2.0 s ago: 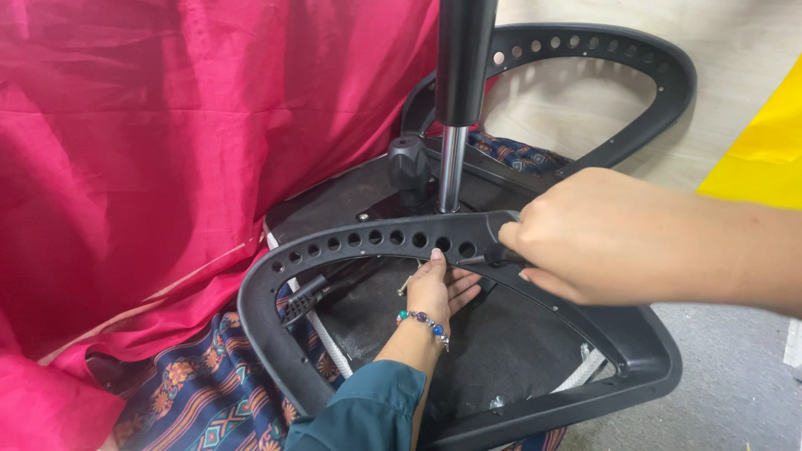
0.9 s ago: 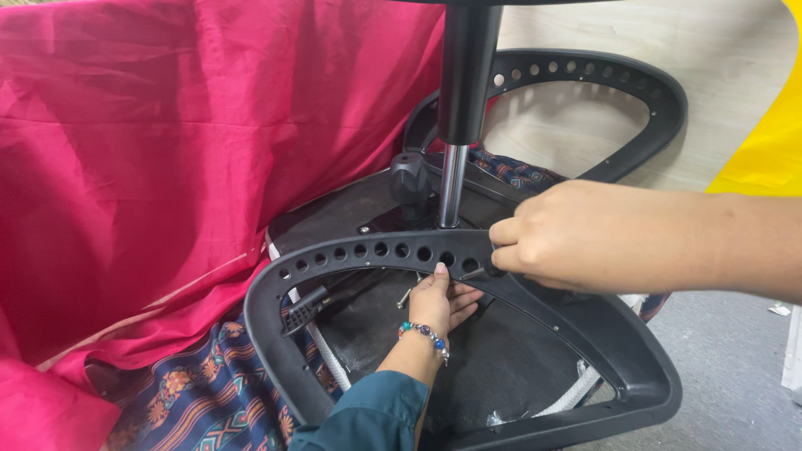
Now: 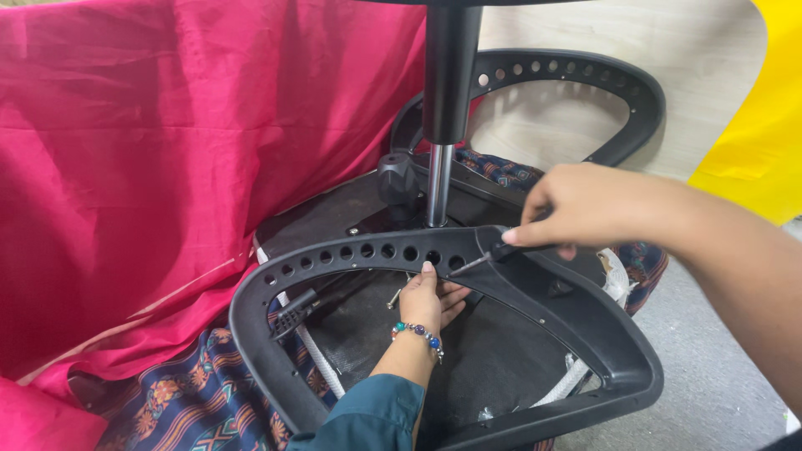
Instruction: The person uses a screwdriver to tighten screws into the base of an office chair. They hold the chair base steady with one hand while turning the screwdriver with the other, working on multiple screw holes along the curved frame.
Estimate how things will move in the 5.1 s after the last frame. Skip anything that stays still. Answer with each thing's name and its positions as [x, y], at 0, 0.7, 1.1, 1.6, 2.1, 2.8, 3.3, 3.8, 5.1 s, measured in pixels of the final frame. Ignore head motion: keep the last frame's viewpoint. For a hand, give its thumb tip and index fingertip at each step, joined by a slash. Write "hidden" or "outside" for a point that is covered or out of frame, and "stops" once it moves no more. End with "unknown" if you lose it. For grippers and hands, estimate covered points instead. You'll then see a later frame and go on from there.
black-handled screwdriver: hidden [591, 214] [595, 202] [582, 216] [595, 231] stops
black perforated armrest frame: [456, 248] [460, 250] [462, 250] [465, 251] [464, 252] [466, 250] [448, 240] [474, 227] [498, 252]
small silver screw: hidden hidden hidden hidden [519, 223] [507, 175] [421, 197] hidden hidden
left hand: [426, 264]/[446, 275] [427, 266]/[448, 280] [431, 265]/[451, 279] [434, 265]/[452, 280] [434, 265]/[454, 280] [414, 256]/[428, 261] [442, 252]/[445, 267] [523, 259]/[517, 271] [352, 246]/[400, 238]
right hand: [508, 242]/[539, 239] [596, 256]/[581, 242] [571, 262]/[560, 241] [558, 255]/[553, 248] [521, 226]/[518, 220] [516, 172]/[514, 171] [426, 200]/[430, 196] [439, 221]/[459, 213] [471, 215]/[479, 206]

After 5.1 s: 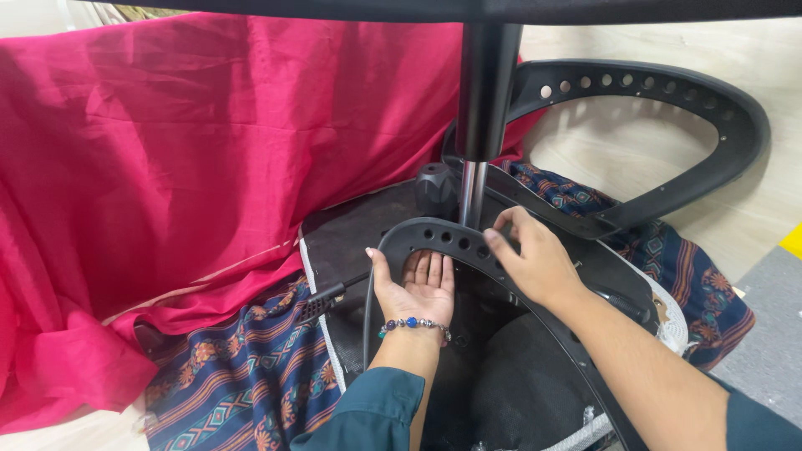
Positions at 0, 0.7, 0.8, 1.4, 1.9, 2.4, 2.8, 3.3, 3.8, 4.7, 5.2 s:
black perforated armrest frame: [514, 278] [491, 294] [489, 294] [520, 268] [524, 268] [523, 269] [521, 264] [514, 257] [378, 239] stops
left hand: [366, 251]/[420, 247] [362, 247]/[411, 250] [361, 247]/[411, 249] [361, 247]/[411, 245] [361, 246]/[413, 244] [361, 247]/[411, 245] [360, 248]/[413, 244] [369, 245]/[409, 242] [381, 247]/[413, 240] [380, 246]/[411, 242] [392, 239]/[410, 240]
right hand: [488, 236]/[501, 228] [420, 230]/[423, 232] [415, 235]/[418, 232] [402, 245]/[403, 239] [400, 246]/[401, 242] [405, 250]/[407, 245] [406, 245]/[402, 241] [402, 243]/[414, 206] [400, 251]/[405, 219] [404, 244]/[401, 220] [406, 237]/[398, 215]

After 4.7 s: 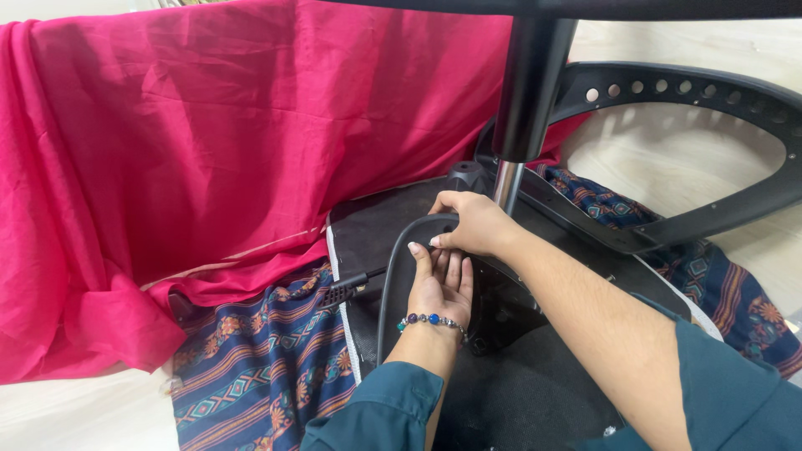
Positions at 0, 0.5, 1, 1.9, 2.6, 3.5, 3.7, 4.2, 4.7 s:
black-handled screwdriver: hidden hidden hidden [622, 304] [654, 251] [532, 322] [526, 298] [501, 300] [477, 284]
black perforated armrest frame: [411, 234] [413, 235] [626, 354] [626, 354] [633, 358] [493, 238] [490, 235] [623, 350] [623, 349]
left hand: [411, 245]/[442, 243] [423, 238]/[441, 241] [427, 239]/[445, 243] [423, 242]/[446, 245] [407, 200]/[398, 211] [418, 225]/[420, 228] [420, 230]/[414, 233] [419, 219]/[425, 239] [419, 220]/[425, 243]
right hand: [435, 245]/[435, 220] [439, 238]/[433, 215] [615, 307]/[625, 287] [617, 315]/[622, 304] [652, 248]/[641, 245] [523, 316]/[512, 268] [504, 288]/[496, 264] [474, 297]/[478, 269] [451, 279]/[464, 249]

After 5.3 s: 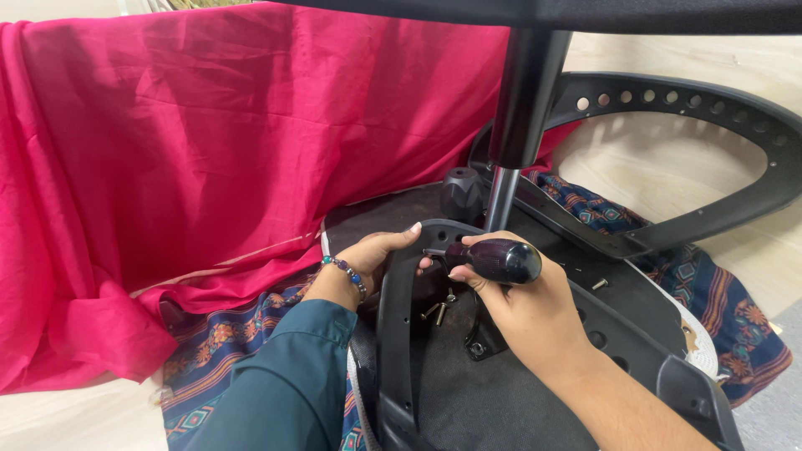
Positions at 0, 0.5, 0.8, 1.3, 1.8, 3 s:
black-handled screwdriver: [486, 258] [468, 236] [460, 191] [447, 207] [459, 207] [446, 186]
black perforated armrest frame: [618, 346] [614, 331] [399, 270] [403, 270] [401, 282] [554, 320]
right hand: [454, 275]/[465, 248] [436, 257]/[457, 249] [427, 219]/[432, 215] [430, 245]/[423, 225] [412, 235]/[420, 226] [416, 225]/[408, 218]

